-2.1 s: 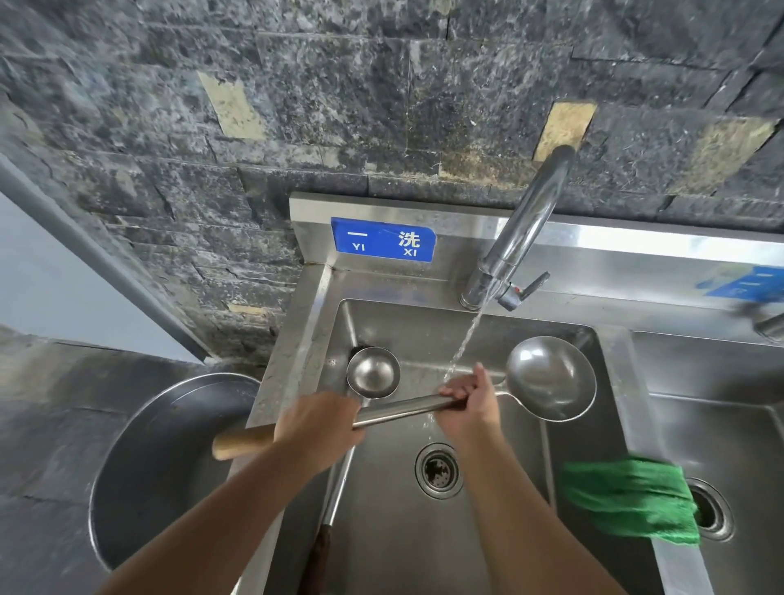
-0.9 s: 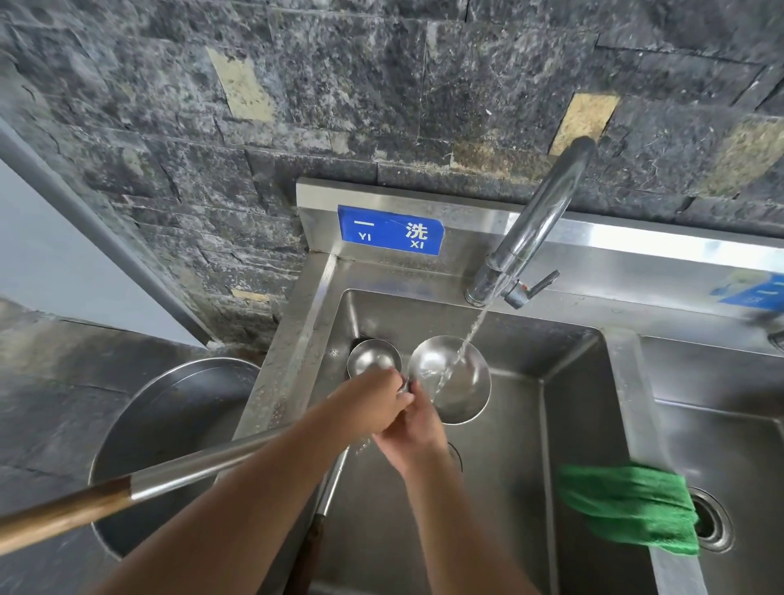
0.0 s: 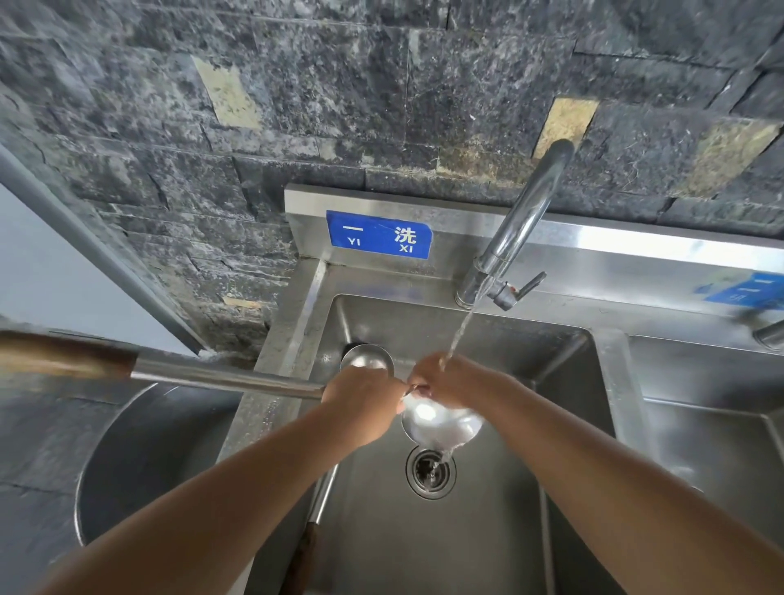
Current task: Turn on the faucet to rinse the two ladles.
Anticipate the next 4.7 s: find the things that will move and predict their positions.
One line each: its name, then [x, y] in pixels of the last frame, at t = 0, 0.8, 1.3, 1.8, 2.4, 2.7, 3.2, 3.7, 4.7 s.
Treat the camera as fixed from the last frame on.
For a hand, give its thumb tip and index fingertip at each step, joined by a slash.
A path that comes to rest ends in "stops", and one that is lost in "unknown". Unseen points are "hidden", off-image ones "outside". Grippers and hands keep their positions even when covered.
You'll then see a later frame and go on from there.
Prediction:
steel ladle with light wooden handle: [263, 384] [273, 464] [261, 412] [375, 419] [385, 504] [383, 509] [393, 485] stops
left hand: [394, 396]/[389, 386] [383, 419]/[369, 434] [385, 423]/[387, 417] [404, 391]/[395, 417] [387, 437]/[396, 441] [388, 444]/[394, 447] [381, 493]/[389, 485] [381, 489]/[391, 484] [379, 498]/[379, 490]
right hand: [421, 381]/[413, 383] [413, 426]/[412, 418] [419, 407]/[397, 412] [403, 412]/[386, 426] [396, 447]/[376, 451] [389, 441]/[379, 439] [405, 429]/[400, 423] [401, 437]/[397, 431] [401, 440]/[396, 440]

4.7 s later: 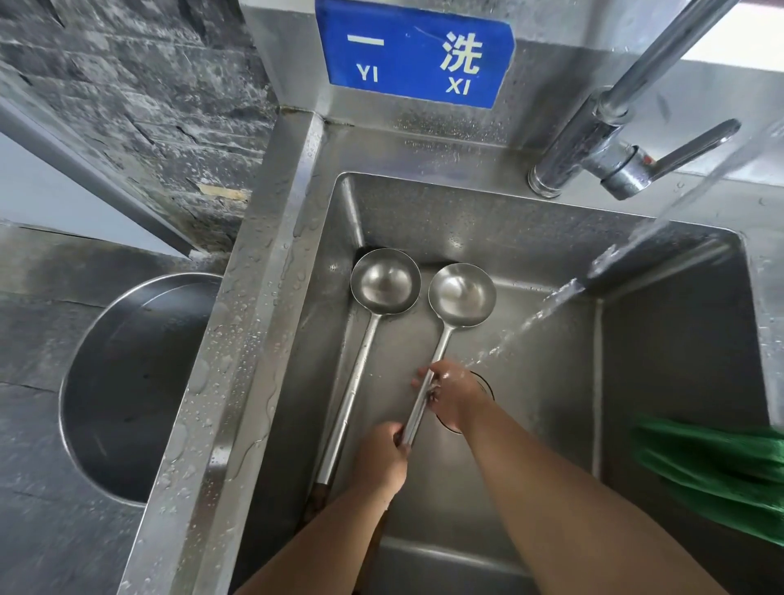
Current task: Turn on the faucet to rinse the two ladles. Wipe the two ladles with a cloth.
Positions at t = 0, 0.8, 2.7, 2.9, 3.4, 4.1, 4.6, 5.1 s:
steel ladle with dark wooden handle: [350, 395] [350, 395] [350, 395] [350, 395] [350, 395] [350, 395] [352, 378] [336, 412]
chrome faucet lever: [690, 151] [690, 151] [677, 141] [675, 142] [677, 149] stops
left hand: [403, 440]/[403, 429] [441, 358]/[458, 377] [583, 139]/[603, 118] [553, 160]/[589, 123] [587, 129]/[600, 123] [400, 316]/[397, 303] [370, 368]/[371, 378] [376, 378]/[392, 379]
right hand: [430, 371]/[423, 373] [505, 357]/[499, 364] [632, 165]/[639, 158] [631, 166]/[638, 159] [641, 183]/[658, 175] [441, 341]/[453, 323] [370, 355]/[366, 357] [386, 363]/[374, 359]

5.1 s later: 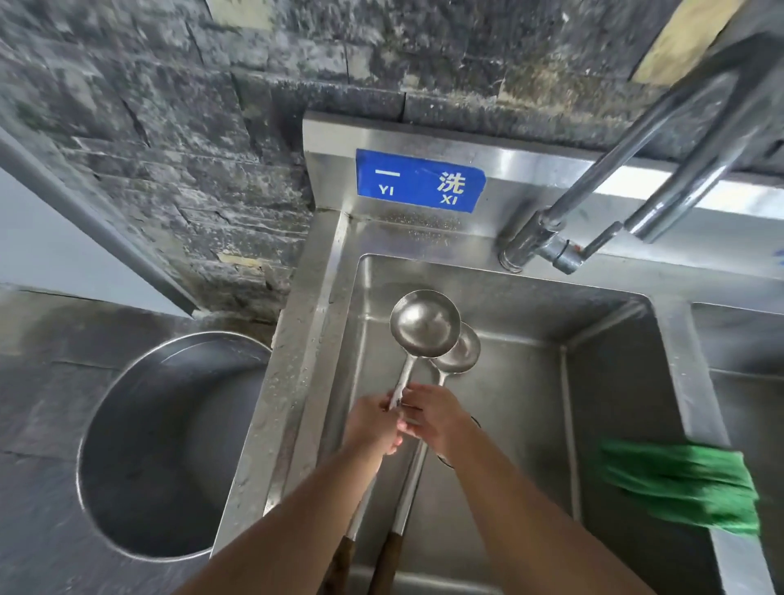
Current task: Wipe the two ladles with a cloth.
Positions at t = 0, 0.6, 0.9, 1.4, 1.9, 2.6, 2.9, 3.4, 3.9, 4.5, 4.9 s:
steel ladle with dark wooden handle: [385, 429] [545, 506] [630, 585] [640, 562] [663, 563] outside outside [643, 537] [627, 556] [639, 537] [578, 508]
green cloth: [680, 485] [680, 485] [680, 485] [680, 485] [675, 471] [607, 466] [556, 451] [697, 366] [596, 410] [505, 436] [629, 373]
left hand: [393, 414]/[408, 414] [518, 459]/[524, 455] [580, 491]/[571, 484] [565, 511]/[576, 506] [569, 520]/[563, 520] [578, 544]/[579, 542] [561, 543]/[561, 549] [546, 556]/[516, 550] [477, 554]/[464, 555] [467, 528]/[453, 532] [406, 537]/[397, 534]
right hand: [402, 401]/[392, 398] [541, 437]/[513, 419] [594, 467]/[566, 448] [760, 468]/[753, 454] [727, 483]/[747, 494] [708, 491]/[623, 457] [638, 436]/[540, 431] [768, 354]/[703, 340] [639, 404]/[609, 396] [525, 427]/[529, 437] [672, 360]/[659, 366]

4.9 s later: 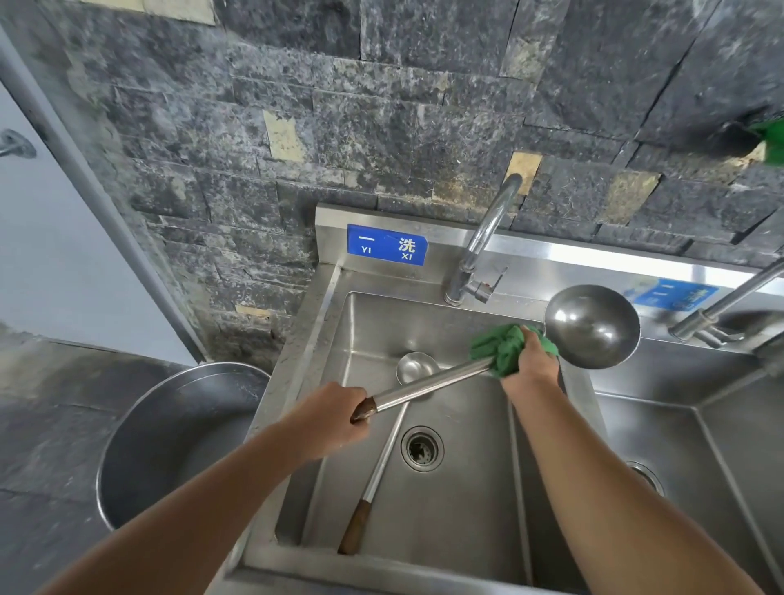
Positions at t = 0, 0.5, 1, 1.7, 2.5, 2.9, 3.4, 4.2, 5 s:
steel ladle with dark wooden handle: [447, 377] [442, 367] [419, 384] [380, 417] [396, 414] [358, 413] [356, 407] [355, 399] [357, 426]
green cloth: [506, 347] [393, 396] [450, 366] [413, 401] [477, 359] [455, 391] [477, 372] [477, 395] [488, 374]
left hand: [363, 420]/[358, 420] [381, 426]/[369, 427] [350, 425]/[341, 425] [401, 412]/[395, 416] [420, 406]/[417, 415] [393, 408]/[384, 414] [403, 401]/[389, 407] [379, 382]/[353, 405] [393, 422]/[377, 432]
right hand: [515, 327]/[519, 339] [395, 369]/[397, 374] [459, 341]/[459, 349] [418, 380]/[404, 381] [471, 342]/[489, 350] [435, 404]/[429, 364] [461, 400]/[444, 369] [492, 365]/[468, 366] [461, 334]/[462, 347]

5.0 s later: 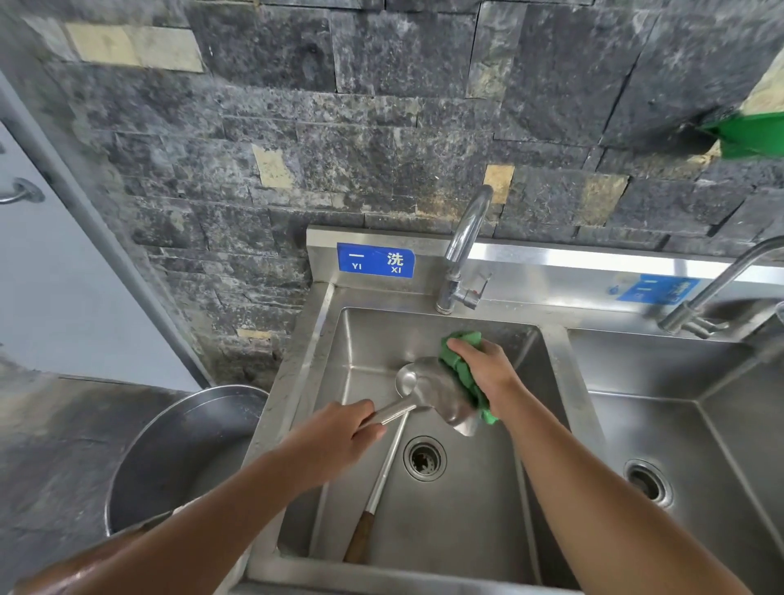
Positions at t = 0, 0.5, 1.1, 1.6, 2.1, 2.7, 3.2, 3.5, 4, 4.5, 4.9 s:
steel ladle with dark wooden handle: [349, 432] [365, 453] [381, 448] [391, 450] [398, 484] [375, 456] [349, 448] [340, 456] [340, 449] [336, 454] [336, 454]
green cloth: [467, 372] [440, 402] [428, 393] [505, 414] [436, 434] [410, 412] [361, 443] [356, 450] [354, 462] [413, 480] [386, 495]
left hand: [382, 425]/[367, 436] [392, 446]/[376, 459] [415, 436]/[396, 449] [423, 447]/[409, 460] [433, 408]/[440, 447] [367, 470]/[359, 485] [351, 448]/[349, 457] [343, 453]/[340, 461] [339, 469]/[337, 449] [368, 509]/[361, 495] [381, 511]/[380, 506]
right hand: [443, 337]/[447, 351] [430, 411]/[442, 401] [401, 405]/[413, 391] [501, 379]/[491, 387] [435, 399]/[417, 427] [400, 382]/[406, 403] [347, 421]/[354, 430] [342, 432]/[351, 436] [337, 443]/[345, 449] [411, 454]/[415, 463] [381, 466]/[373, 489]

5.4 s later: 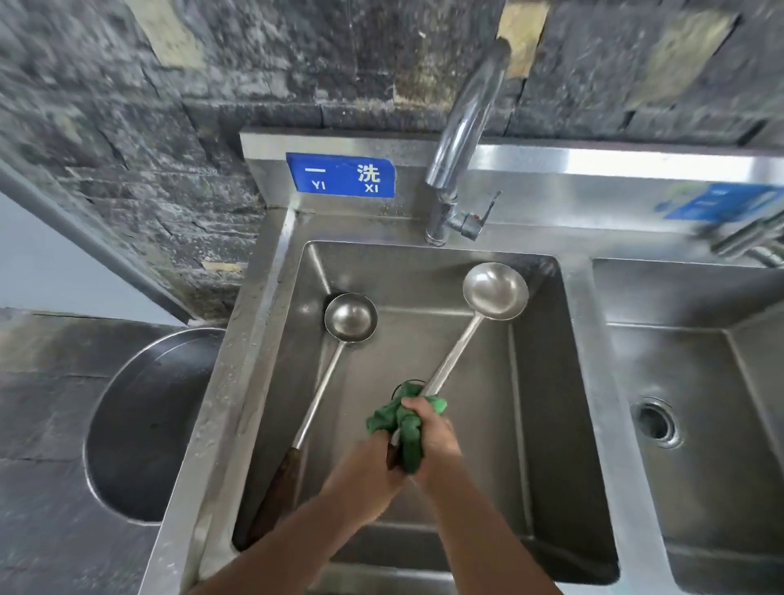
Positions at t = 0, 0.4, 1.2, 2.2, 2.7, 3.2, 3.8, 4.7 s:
steel ladle with light wooden handle: [435, 383] [467, 355] [428, 386] [397, 369] [341, 378] [336, 381] [235, 406] [262, 429]
green cloth: [404, 423] [432, 410] [513, 348] [470, 358] [400, 385] [498, 348] [441, 418] [473, 397]
left hand: [408, 457]/[408, 459] [425, 453]/[410, 434] [315, 462]/[300, 464] [288, 425]/[282, 425] [395, 372]/[381, 375] [392, 370]/[370, 387] [371, 398]/[356, 397] [379, 406]/[361, 417]
right hand: [393, 401]/[396, 400] [428, 377]/[430, 380] [527, 319]/[514, 326] [482, 328]/[486, 334] [403, 354]/[393, 354] [512, 321]/[516, 317] [458, 415]/[422, 405] [495, 417]/[451, 397]

